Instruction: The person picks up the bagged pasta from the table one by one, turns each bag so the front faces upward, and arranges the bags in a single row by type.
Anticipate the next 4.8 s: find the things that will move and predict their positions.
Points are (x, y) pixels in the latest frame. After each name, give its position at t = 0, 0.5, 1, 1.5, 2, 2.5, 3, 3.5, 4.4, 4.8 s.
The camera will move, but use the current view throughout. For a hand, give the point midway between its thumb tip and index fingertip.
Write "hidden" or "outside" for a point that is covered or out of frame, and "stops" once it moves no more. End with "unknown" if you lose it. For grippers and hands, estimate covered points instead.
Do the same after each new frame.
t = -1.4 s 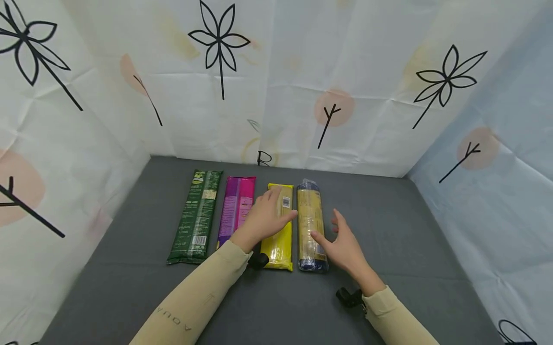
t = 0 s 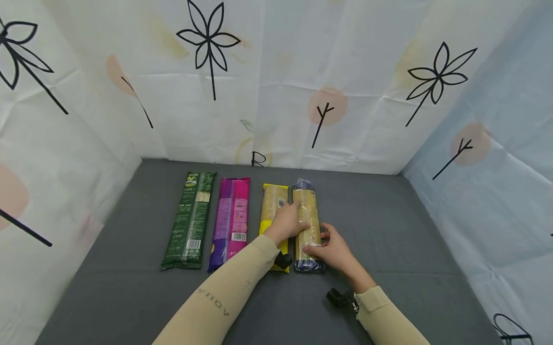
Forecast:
clear and navy blue spaghetti bag: (307, 225) (306, 225) (306, 225) (306, 226) (306, 215) (302, 202) (293, 204) (291, 205) (290, 213) (293, 218)
left hand: (304, 212) (303, 212) (303, 211) (302, 209) (300, 199) (293, 186) (285, 188) (284, 190) (284, 187) (289, 192)
right hand: (313, 235) (311, 236) (308, 239) (307, 237) (312, 229) (311, 225) (299, 229) (298, 231) (306, 230) (308, 237)

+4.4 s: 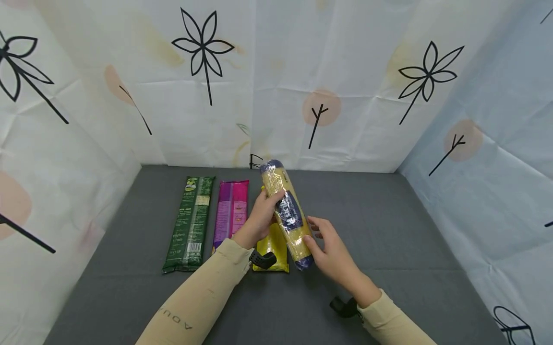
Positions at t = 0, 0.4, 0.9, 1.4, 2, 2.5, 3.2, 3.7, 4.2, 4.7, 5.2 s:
clear and navy blue spaghetti bag: (287, 213) (290, 218) (293, 222) (294, 223) (307, 221) (324, 209) (346, 199) stops
left hand: (281, 188) (286, 192) (288, 197) (289, 199) (300, 202) (319, 218) (347, 227) (346, 228) stops
right hand: (303, 229) (306, 236) (305, 242) (307, 243) (319, 236) (338, 223) (359, 213) stops

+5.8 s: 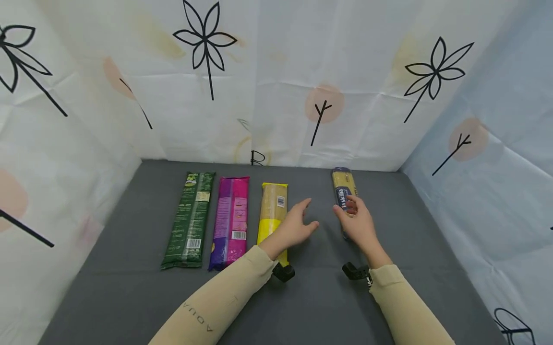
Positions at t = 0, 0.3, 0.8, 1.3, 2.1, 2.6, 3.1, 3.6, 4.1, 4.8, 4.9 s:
yellow spaghetti bag: (273, 224) (273, 224) (273, 224) (273, 225) (274, 226) (275, 227) (277, 220) (282, 202) (279, 193) (276, 202) (276, 202)
left hand: (314, 211) (287, 205) (269, 205) (268, 208) (268, 211) (268, 211) (270, 205) (272, 190) (270, 184) (266, 192) (266, 193)
right hand: (342, 201) (321, 206) (297, 218) (285, 225) (281, 232) (278, 236) (279, 229) (288, 215) (290, 215) (285, 221) (285, 222)

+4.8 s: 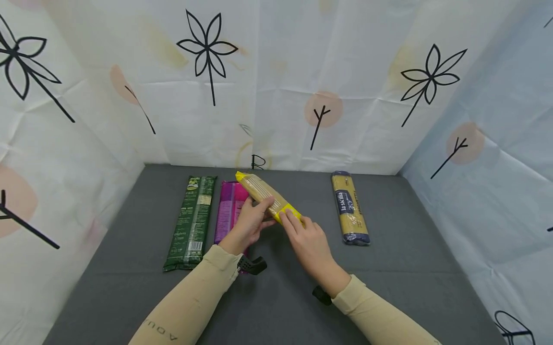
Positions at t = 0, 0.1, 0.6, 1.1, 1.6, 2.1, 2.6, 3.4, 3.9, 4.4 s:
yellow spaghetti bag: (276, 204) (276, 204) (274, 203) (274, 208) (275, 214) (278, 216) (290, 207) (312, 204) stops
left hand: (266, 195) (267, 195) (266, 193) (261, 192) (265, 196) (271, 200) (283, 204) (306, 226) stops
right hand: (284, 223) (285, 223) (287, 227) (288, 224) (283, 229) (286, 229) (298, 220) (320, 215) stops

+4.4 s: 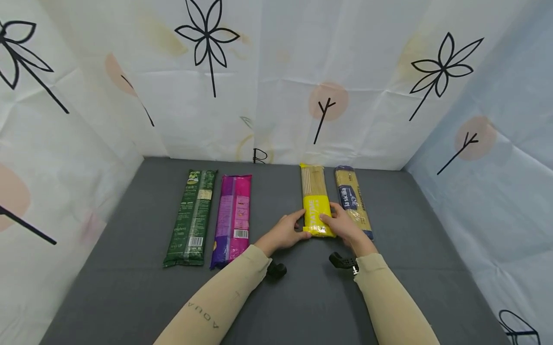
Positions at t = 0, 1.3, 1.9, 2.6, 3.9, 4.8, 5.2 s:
pink and purple spaghetti bag: (233, 219) (233, 219) (233, 219) (234, 222) (238, 223) (247, 206) (250, 195)
left hand: (308, 222) (286, 218) (246, 199) (232, 193) (231, 200) (238, 183) (241, 174)
right hand: (324, 209) (307, 211) (265, 222) (251, 224) (237, 233) (249, 216) (253, 212)

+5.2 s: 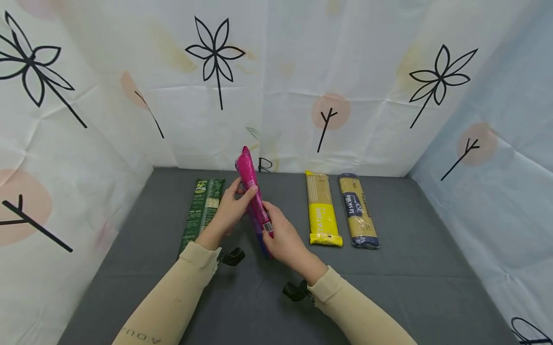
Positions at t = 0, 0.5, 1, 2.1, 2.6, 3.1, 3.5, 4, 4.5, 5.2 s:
pink and purple spaghetti bag: (256, 201) (255, 199) (253, 199) (256, 215) (261, 221) (265, 221) (270, 217) (275, 213) (279, 211) (279, 206)
left hand: (247, 181) (242, 181) (241, 182) (241, 185) (250, 188) (258, 198) (263, 201) (268, 205) (271, 214) (273, 209)
right hand: (259, 218) (257, 222) (255, 225) (269, 226) (267, 239) (272, 238) (275, 232) (279, 227) (282, 224) (282, 217)

